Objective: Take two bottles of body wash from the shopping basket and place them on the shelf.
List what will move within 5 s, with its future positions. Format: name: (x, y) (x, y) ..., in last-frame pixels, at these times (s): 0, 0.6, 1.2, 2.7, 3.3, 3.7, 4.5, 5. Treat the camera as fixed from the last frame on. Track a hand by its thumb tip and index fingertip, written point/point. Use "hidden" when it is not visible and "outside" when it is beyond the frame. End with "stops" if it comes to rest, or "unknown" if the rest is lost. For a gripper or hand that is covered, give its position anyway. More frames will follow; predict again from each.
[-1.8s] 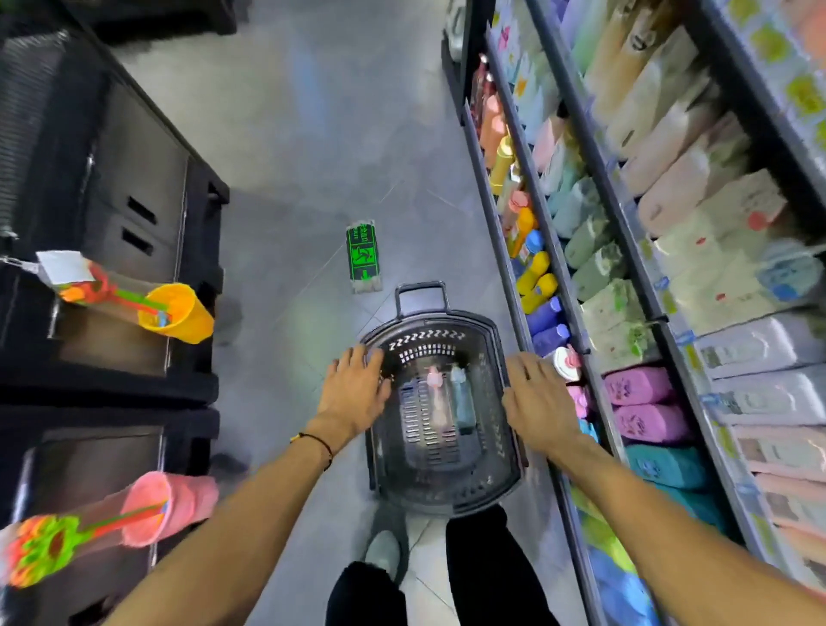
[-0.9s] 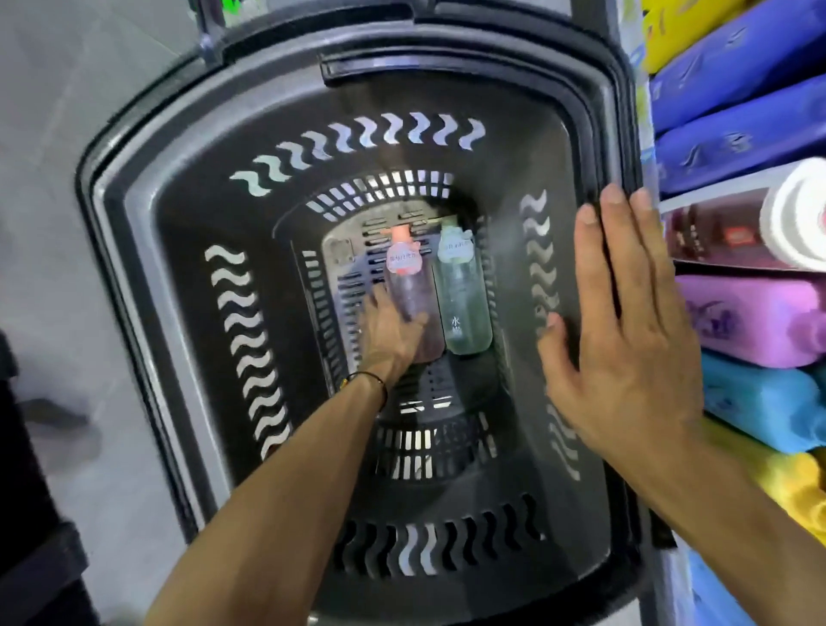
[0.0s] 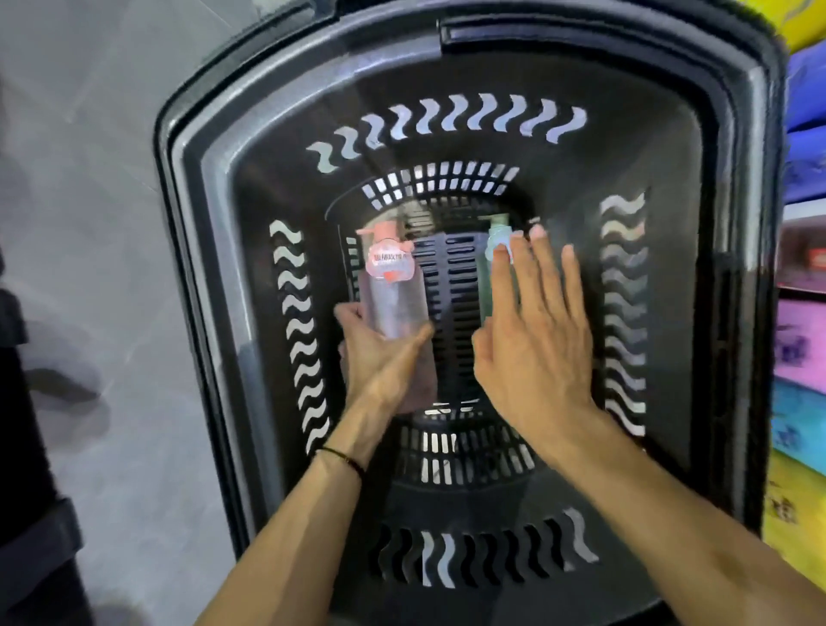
pink pump bottle with round neck tag: (396, 323) (395, 329) (399, 346) hidden hidden hidden hidden hidden
green pump bottle with round neck tag: (493, 268) (490, 281) (484, 313) hidden hidden hidden hidden hidden
left hand: (433, 323)/(375, 310) (449, 337)/(414, 334) (438, 341)/(384, 328) unknown
right hand: (494, 323)/(513, 248) (472, 304)/(523, 264) (449, 304)/(501, 289) unknown

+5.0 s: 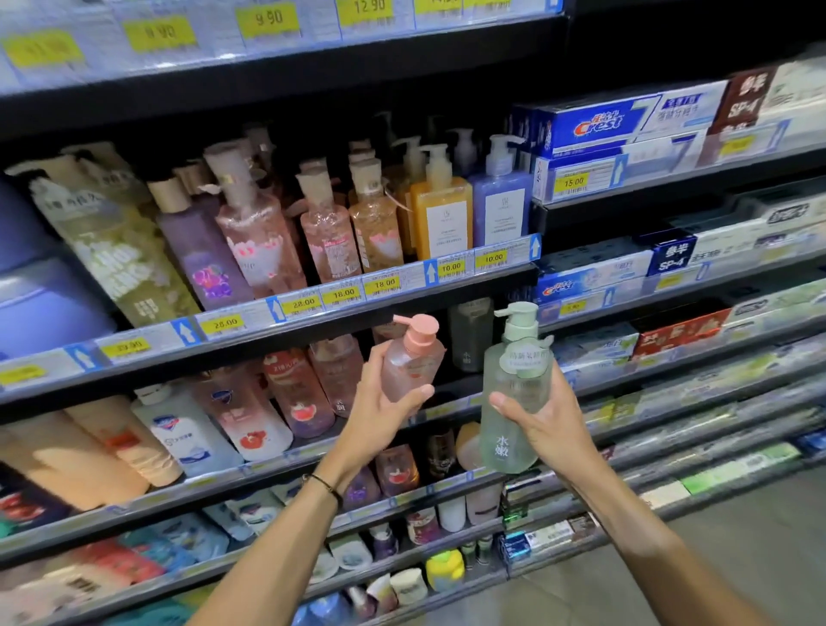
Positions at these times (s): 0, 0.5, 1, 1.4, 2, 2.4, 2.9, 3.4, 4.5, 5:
green pump bottle with round neck tag: (515, 392) (526, 368) (504, 355) (494, 350) (481, 345) (482, 346) (476, 348) stops
translucent pink pump bottle with white lettering: (339, 373) (339, 373) (339, 373) (339, 373) (339, 373) (339, 373) (339, 373) (339, 373) (336, 381) (341, 390)
left hand: (431, 388)/(402, 345) (422, 377)/(396, 379) (421, 376)/(394, 381) (400, 417)/(379, 396) (393, 449)/(378, 416) (408, 422)/(383, 398) (429, 374)/(381, 369) (348, 394)/(307, 390) (302, 478)/(291, 449) (304, 474)/(290, 449)
right hand: (492, 399)/(510, 360) (500, 381)/(514, 340) (480, 377)/(499, 338) (472, 373)/(506, 330) (463, 358)/(493, 324) (461, 370)/(503, 340) (464, 373)/(502, 341) (418, 416)/(420, 390) (340, 366)/(349, 377) (323, 375)/(346, 369)

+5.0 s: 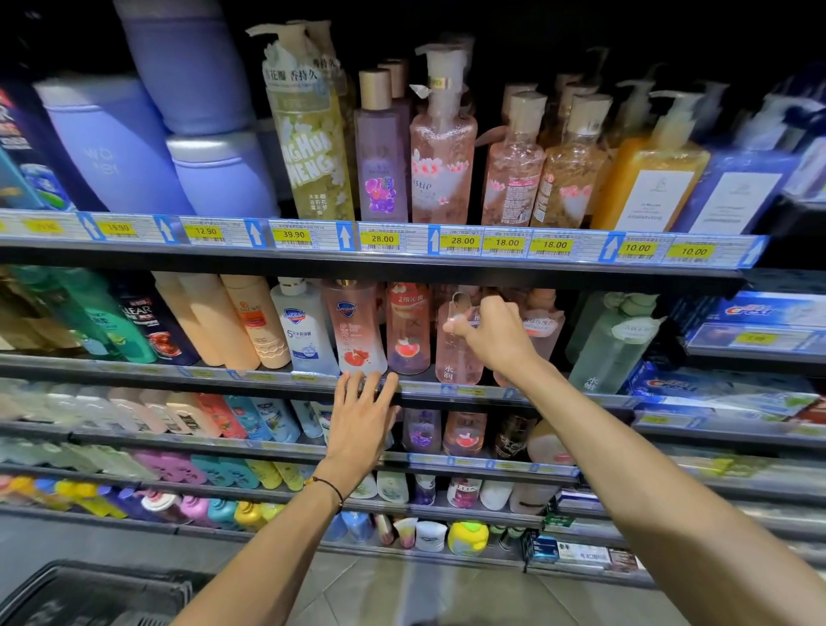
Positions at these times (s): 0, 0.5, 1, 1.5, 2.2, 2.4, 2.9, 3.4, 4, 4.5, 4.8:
left hand: (392, 406)/(385, 379) (414, 330)/(392, 314) (416, 318)/(407, 324) (425, 317)/(398, 316) (389, 277)/(382, 270) (371, 141)/(361, 104) (376, 90)/(364, 91) (365, 99)/(360, 86) (371, 91)/(362, 88) outside outside
right hand: (447, 321)/(472, 322) (474, 370)/(500, 315) (511, 397)/(526, 349) (525, 376)/(539, 335) (515, 223)/(524, 185) (479, 141)/(490, 84) (444, 69)/(465, 78) (451, 78)/(475, 93) (442, 87)/(453, 76) outside outside

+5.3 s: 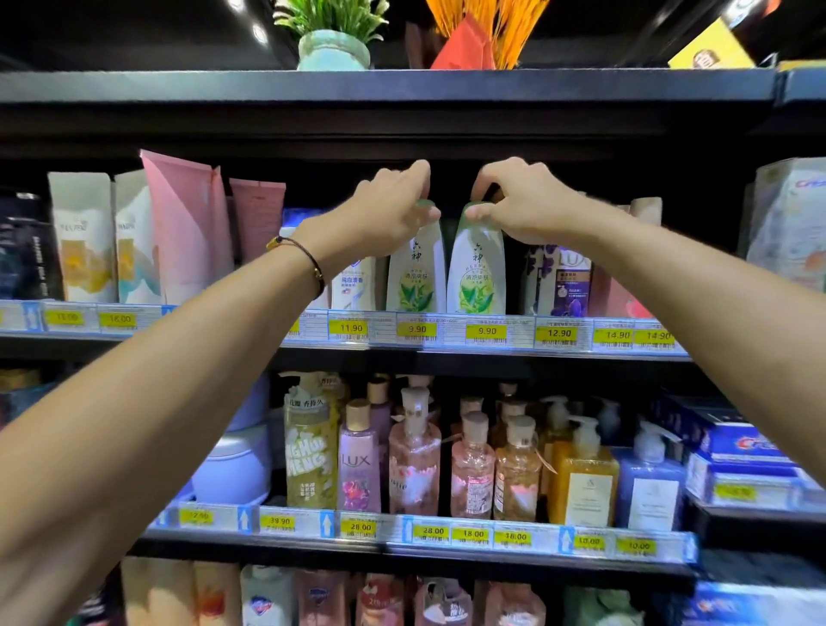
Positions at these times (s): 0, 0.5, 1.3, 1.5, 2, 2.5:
left hand: (435, 208)/(419, 201) (432, 204)/(427, 202) (602, 186)/(582, 159) (616, 205)/(584, 178) (590, 228)/(584, 194) (592, 222)/(593, 186)
right hand: (466, 211)/(477, 203) (480, 205)/(490, 201) (653, 198)/(639, 181) (644, 219)/(647, 195) (648, 220)/(647, 203) (653, 211)/(655, 184)

